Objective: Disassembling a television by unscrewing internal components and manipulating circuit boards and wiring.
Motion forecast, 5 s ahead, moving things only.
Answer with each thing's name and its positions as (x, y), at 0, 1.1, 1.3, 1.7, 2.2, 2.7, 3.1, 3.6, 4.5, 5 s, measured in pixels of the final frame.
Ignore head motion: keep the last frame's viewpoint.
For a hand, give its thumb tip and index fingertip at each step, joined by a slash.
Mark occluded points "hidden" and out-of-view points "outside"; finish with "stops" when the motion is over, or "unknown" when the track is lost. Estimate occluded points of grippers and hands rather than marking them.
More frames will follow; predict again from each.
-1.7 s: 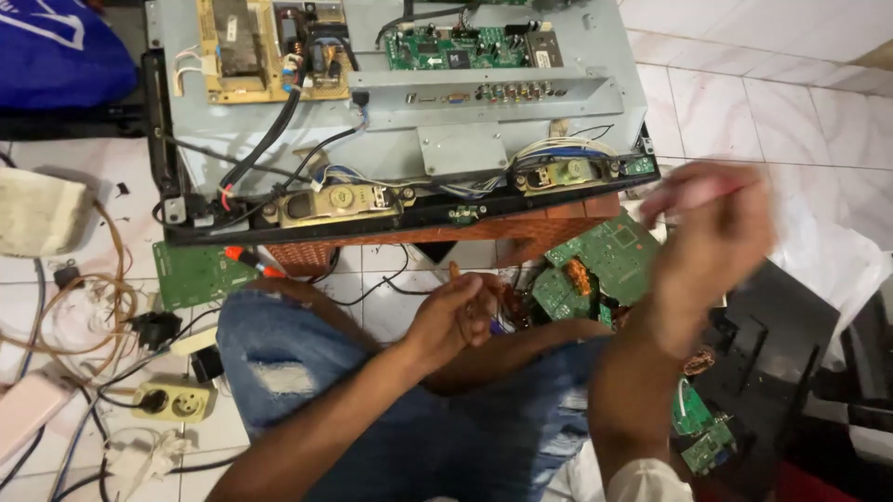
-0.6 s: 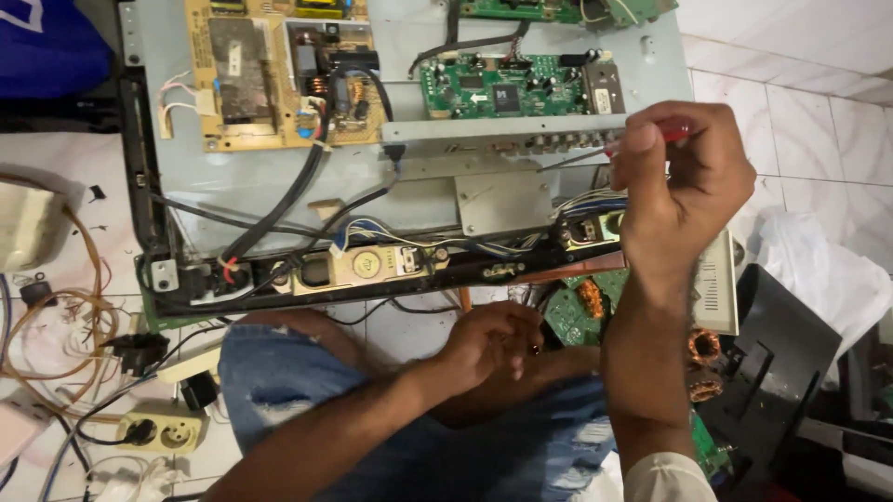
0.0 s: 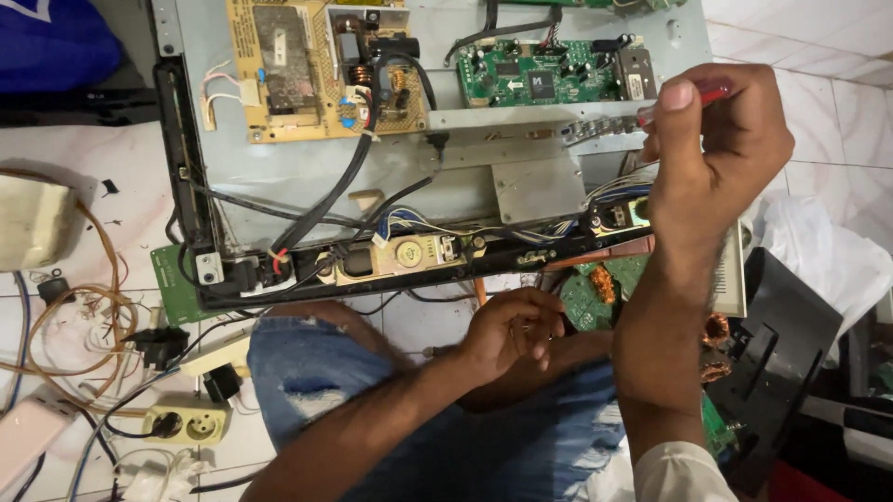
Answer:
red-handled screwdriver: (645, 117) (625, 110) (632, 107) (645, 117) (619, 130) (655, 119) (643, 122) (618, 124) (643, 131) (667, 126)
left hand: (536, 310)/(558, 307) (533, 302)/(550, 306) (532, 302)/(553, 306) (535, 303)/(556, 308) (530, 299)/(547, 302) (531, 302)/(550, 306) (529, 303)/(546, 306) stops
right hand: (679, 83)/(683, 92) (634, 94)/(635, 96) (643, 72)/(661, 102) (658, 62)/(678, 124) (623, 111)/(657, 122) (681, 62)/(684, 105) (664, 80)/(670, 124) (615, 93)/(654, 125) (654, 122)/(667, 130) (696, 102)/(703, 147)

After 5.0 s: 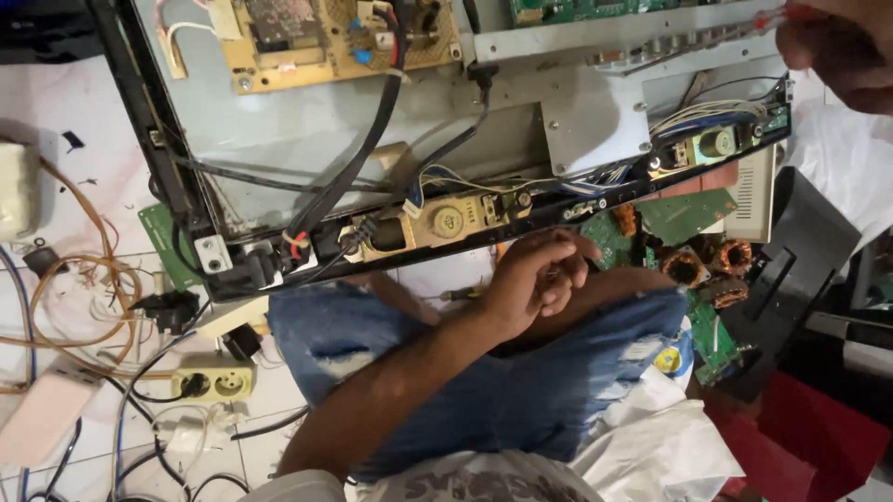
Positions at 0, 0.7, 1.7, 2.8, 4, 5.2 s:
red-handled screwdriver: (751, 25) (732, 65) (706, 100) (622, 324) (623, 245) (635, 241)
left hand: (567, 249)/(588, 254) (566, 249)/(588, 241) (555, 247)/(580, 242) (553, 254)/(558, 262) (575, 260)/(562, 278) (566, 259)/(559, 280)
right hand: outside/(793, 53) (751, 57)/(792, 96) (735, 115)/(756, 124) (642, 322)/(626, 309) (635, 229)/(627, 231) (653, 217)/(641, 235)

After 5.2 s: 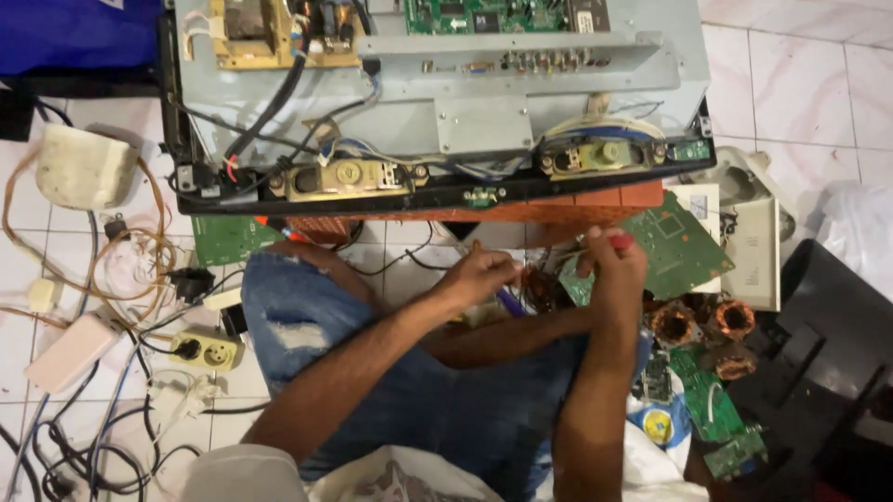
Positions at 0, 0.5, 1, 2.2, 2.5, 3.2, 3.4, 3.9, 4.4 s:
red-handled screwdriver: (582, 251) (564, 256) (569, 255) (562, 243) stops
left hand: (518, 264)/(515, 285) (528, 279)/(521, 287) (526, 280)/(520, 284) (517, 261)/(510, 279) (514, 257)/(511, 272) (517, 258)/(516, 267) (514, 261)/(513, 261) (510, 246)/(509, 255) (509, 238)/(505, 257)
right hand: (597, 228)/(591, 247) (561, 234)/(561, 258) (577, 228)/(569, 254) (582, 218)/(566, 242) (579, 217)/(567, 243) (567, 236)/(558, 239) (554, 243)/(551, 245) (578, 243)/(560, 243) (594, 230)/(578, 233)

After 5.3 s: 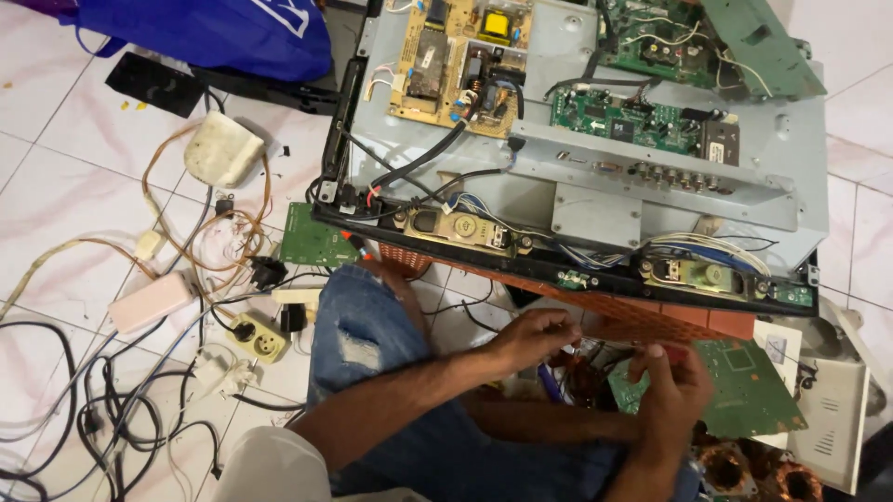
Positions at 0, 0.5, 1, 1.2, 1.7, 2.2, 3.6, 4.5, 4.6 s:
red-handled screwdriver: (636, 346) (638, 349) (640, 349) (635, 350) (631, 347) (630, 349) (550, 355) (540, 416) (544, 426)
left hand: (578, 334)/(576, 343) (578, 338)/(578, 348) (579, 334)/(574, 347) (577, 331)/(571, 343) (579, 337)/(569, 354) (577, 338)/(569, 355) (553, 304)/(553, 314) (585, 373)/(577, 391) (590, 381)/(582, 400)
right hand: (655, 351)/(652, 348) (667, 351)/(670, 342) (669, 352)/(669, 342) (661, 348)/(657, 344) (665, 335)/(643, 354) (661, 333)/(641, 358) (560, 373)/(564, 371) (490, 379)/(485, 369) (484, 376)/(482, 365)

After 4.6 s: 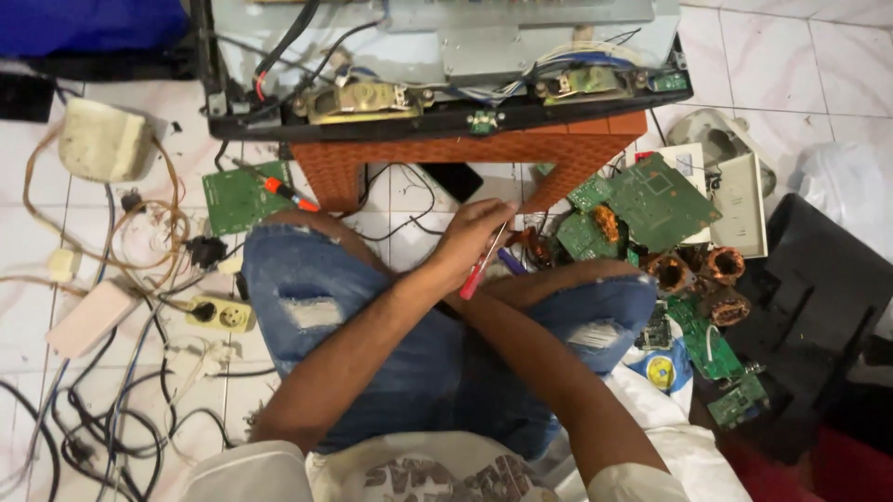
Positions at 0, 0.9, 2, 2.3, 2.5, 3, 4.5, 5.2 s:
red-handled screwdriver: (483, 261) (419, 158) (421, 161) (422, 162) (398, 164) (382, 93) hidden hidden
black and yellow screwdriver: (450, 272) (450, 272) (448, 278) (455, 258) (485, 257) (538, 201) (581, 17) (591, 20)
left hand: (509, 204)/(508, 225) (376, 131)/(369, 140) unknown
right hand: (438, 271)/(435, 266) (435, 294)/(450, 299) (464, 279)/(468, 274) (472, 265)/(477, 261) (503, 275)/(494, 269) (554, 232)/(557, 193) outside outside

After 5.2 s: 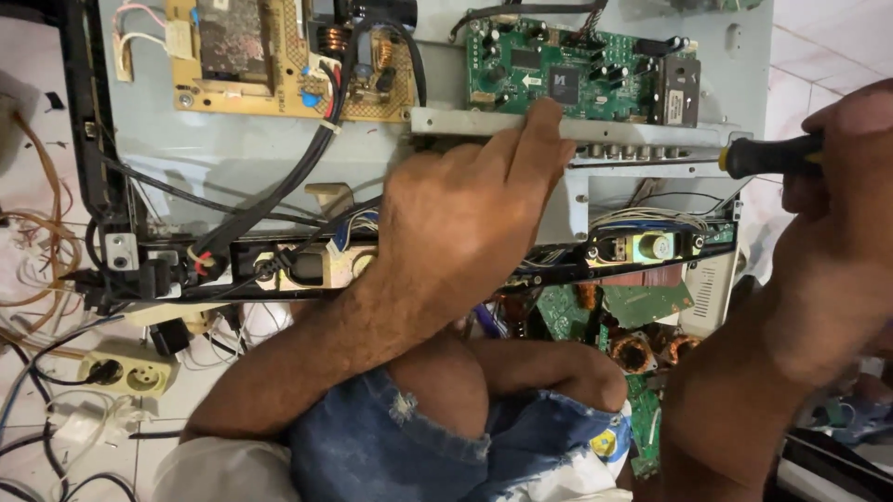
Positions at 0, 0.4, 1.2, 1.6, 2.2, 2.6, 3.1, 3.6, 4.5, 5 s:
black and yellow screwdriver: (730, 159) (724, 147) (713, 162) (712, 161) (702, 135) (705, 121) (745, 180) (738, 200) (725, 173) (728, 159)
left hand: (555, 137)/(542, 92) (550, 145)/(539, 99) (546, 158)/(538, 94) (540, 165)/(536, 109) (540, 160)/(537, 99) (537, 156)/(538, 102) (545, 152)/(547, 99) (544, 162)/(542, 112) (539, 164)/(538, 112) (543, 159)/(544, 97)
right hand: (869, 126)/(825, 139) (882, 67)/(851, 26) (835, 80)/(790, 79) outside/(841, 83) (836, 69)/(812, 139) outside/(821, 54) outside/(850, 181) outside/(880, 184) outside/(861, 108) (876, 142)/(862, 139)

